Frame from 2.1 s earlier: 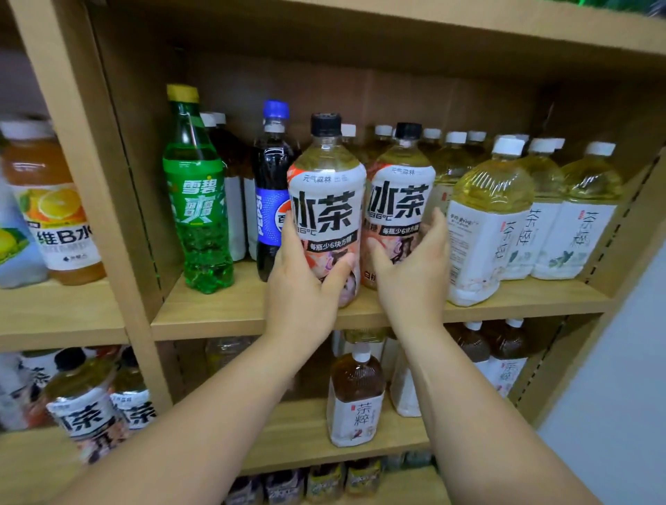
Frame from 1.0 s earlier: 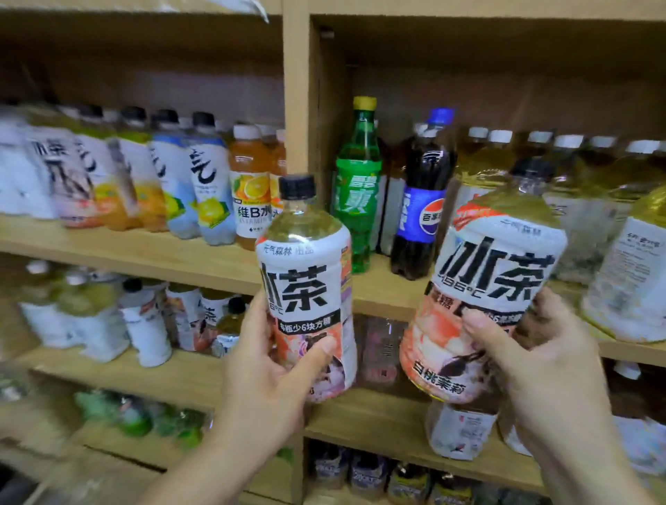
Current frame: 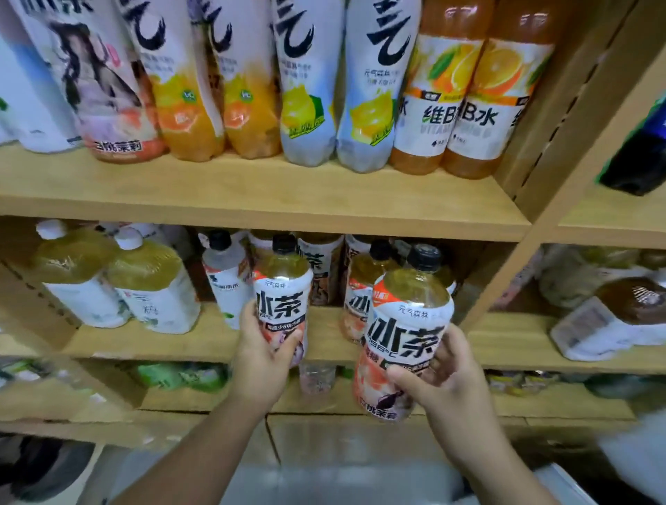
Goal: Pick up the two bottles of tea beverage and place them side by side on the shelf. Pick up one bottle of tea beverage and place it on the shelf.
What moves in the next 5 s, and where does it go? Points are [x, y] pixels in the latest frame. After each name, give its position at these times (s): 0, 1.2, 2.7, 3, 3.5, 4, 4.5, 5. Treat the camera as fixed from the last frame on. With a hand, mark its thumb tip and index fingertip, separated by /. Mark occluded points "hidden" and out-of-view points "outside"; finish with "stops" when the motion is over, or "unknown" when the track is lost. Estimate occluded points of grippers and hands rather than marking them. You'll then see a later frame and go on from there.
black-capped peach iced tea bottle: [282, 302] [273, 285] [268, 285] [265, 297] stops
black-capped peach iced tea bottle: [404, 333] [321, 301] [319, 288] [317, 294] stops
left hand: [294, 334]/[267, 298] [273, 317]/[247, 289] [267, 327]/[250, 302] [341, 326]/[324, 295] outside outside outside outside
right hand: [389, 379]/[413, 324] [302, 332]/[331, 294] [321, 327]/[348, 310] [412, 353]/[426, 334] outside outside outside outside

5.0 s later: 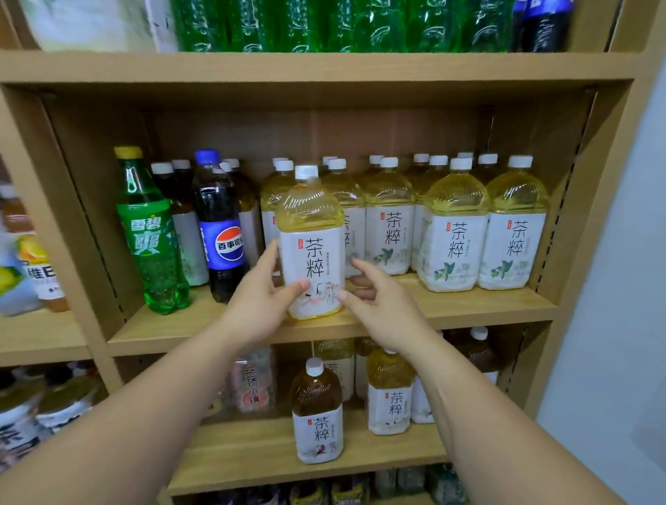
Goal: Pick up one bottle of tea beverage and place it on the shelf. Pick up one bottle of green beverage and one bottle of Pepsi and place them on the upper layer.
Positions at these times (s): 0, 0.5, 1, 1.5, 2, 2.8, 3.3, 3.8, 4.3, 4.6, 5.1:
yellow tea bottle with crane label: [311, 244] [288, 238] stops
brown tea bottle with parrot label: [317, 412] [317, 412] [317, 412] [318, 411] [318, 426] [375, 248] [367, 242] stops
green Sprite bottle: [151, 232] [151, 232] [151, 232] [151, 232] [151, 232] [151, 232] [151, 232] [151, 232] [154, 226] [158, 226] [206, 161]
Pepsi bottle: [220, 228] [220, 228] [220, 228] [220, 228] [220, 228] [220, 228] [220, 228] [220, 228] [225, 228] [210, 233] [288, 158]
left hand: [308, 281]/[300, 237] [279, 273]/[271, 253] [264, 313]/[254, 295] [310, 425]/[297, 380] [312, 438]/[304, 383] [378, 243]/[358, 198] [358, 258]/[326, 200] [174, 256]/[115, 227] [178, 269]/[132, 240] [175, 273]/[133, 236] [230, 226]/[188, 166]
right hand: [338, 292]/[351, 256] [297, 278]/[315, 258] [353, 320]/[352, 312] [319, 408]/[328, 370] [320, 429]/[326, 380] [390, 234]/[405, 190] [382, 266]/[404, 210] [217, 266]/[236, 221] [209, 262]/[245, 237] [195, 268]/[229, 229] [274, 222]/[299, 171]

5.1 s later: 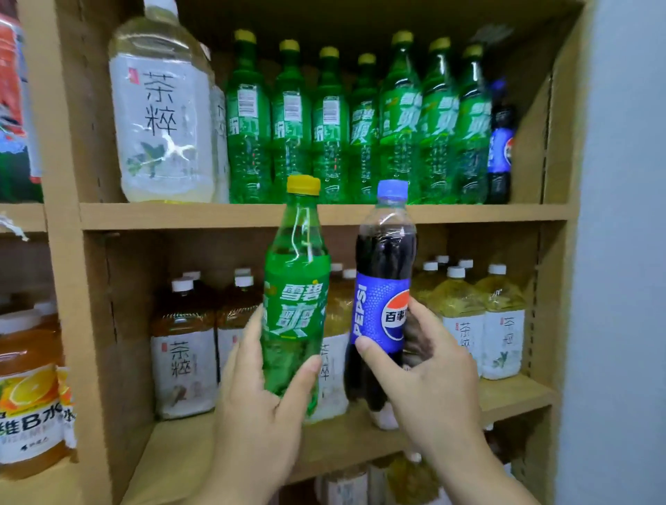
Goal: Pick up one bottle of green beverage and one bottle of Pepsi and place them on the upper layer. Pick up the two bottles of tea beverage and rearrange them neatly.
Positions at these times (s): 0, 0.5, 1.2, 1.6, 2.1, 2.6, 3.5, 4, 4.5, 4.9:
green Sprite bottle: [296, 297] [383, 91] [367, 119] [370, 118] [367, 120] stops
Pepsi bottle: [382, 296] [515, 170] [539, 112] [524, 132] [526, 135] [528, 135] [512, 145] stops
green tea bottle with leaf label: [163, 106] [163, 106] [163, 106] [163, 106] [163, 106] [163, 106] [163, 106] [173, 112] [243, 102] [365, 282]
left hand: [319, 357]/[272, 300] [413, 130]/[347, 97] [396, 151]/[334, 118] [386, 167]/[339, 118] [385, 165]/[337, 118] [380, 167]/[332, 122] [181, 122]/[151, 95] [163, 131]/[141, 109] [252, 163]/[200, 113] [397, 353]/[352, 293]
right hand: [355, 348]/[390, 306] [498, 212]/[515, 178] [514, 143]/[534, 128] [507, 156]/[527, 144] [507, 161]/[534, 149] [513, 166]/[544, 140] [262, 133]/[270, 109] [188, 135]/[214, 101] [288, 174]/[298, 108] [405, 334]/[414, 255]

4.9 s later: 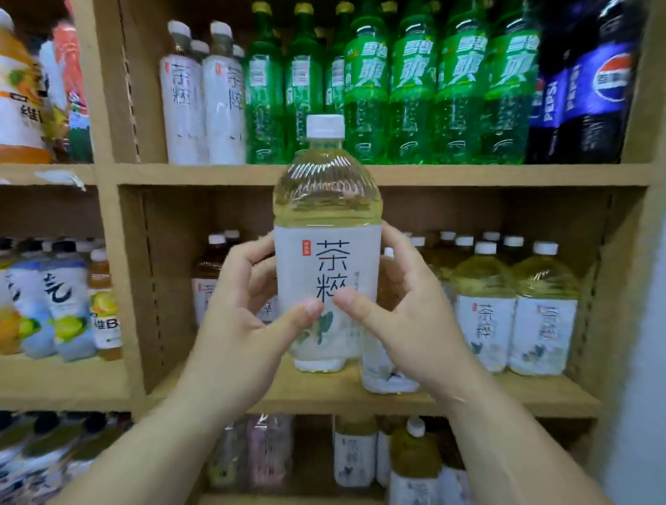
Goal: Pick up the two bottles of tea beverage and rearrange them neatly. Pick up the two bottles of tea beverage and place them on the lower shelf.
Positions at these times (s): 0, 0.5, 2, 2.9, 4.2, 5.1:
brown tea bottle with parrot label: [387, 364] [397, 322] [255, 306] [267, 303] hidden hidden
green tea bottle with leaf label: [327, 242] [504, 308] [376, 308] [378, 306] hidden hidden
left hand: [319, 305]/[289, 245] [422, 334]/[371, 289] [260, 318]/[250, 297] [267, 340]/[236, 309] outside outside
right hand: [337, 290]/[368, 215] [512, 342]/[544, 277] [380, 331]/[395, 293] [375, 333]/[412, 302] outside outside

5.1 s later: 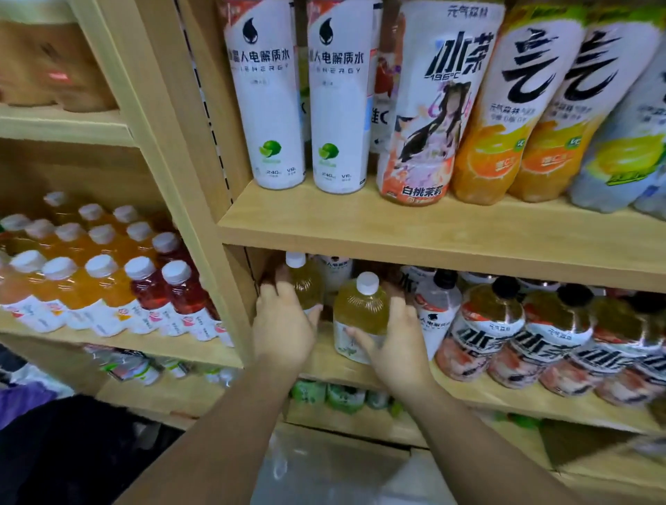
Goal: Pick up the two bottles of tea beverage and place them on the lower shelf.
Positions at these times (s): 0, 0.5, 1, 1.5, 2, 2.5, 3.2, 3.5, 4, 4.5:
green tea bottle with leaf label: [301, 292] [298, 337] [397, 401] outside outside outside outside stops
green tea bottle with leaf label: [362, 319] [383, 370] [555, 459] outside outside outside outside outside hidden outside
left hand: [319, 305]/[288, 292] [310, 355]/[284, 300] [401, 426]/[387, 352] outside outside outside outside outside outside outside
right hand: [350, 328]/[381, 308] [363, 374]/[410, 326] [546, 477]/[598, 410] outside outside outside outside outside unknown

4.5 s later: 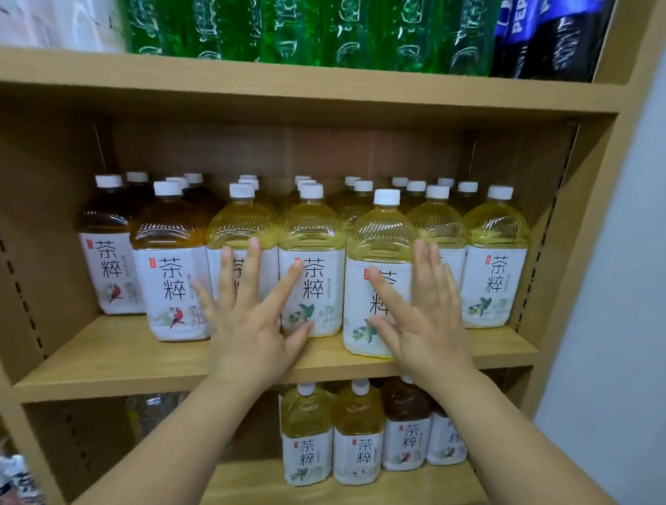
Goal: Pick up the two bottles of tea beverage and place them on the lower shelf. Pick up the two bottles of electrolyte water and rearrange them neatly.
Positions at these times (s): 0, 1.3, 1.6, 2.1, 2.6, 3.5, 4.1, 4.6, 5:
green tea bottle with leaf label: [382, 275] [366, 264] hidden hidden hidden hidden hidden hidden hidden
left hand: [310, 322]/[293, 260] [131, 490]/[113, 430] outside outside outside outside outside outside outside
right hand: [370, 313]/[373, 263] [246, 452]/[270, 391] outside/[88, 493] outside outside outside outside outside outside

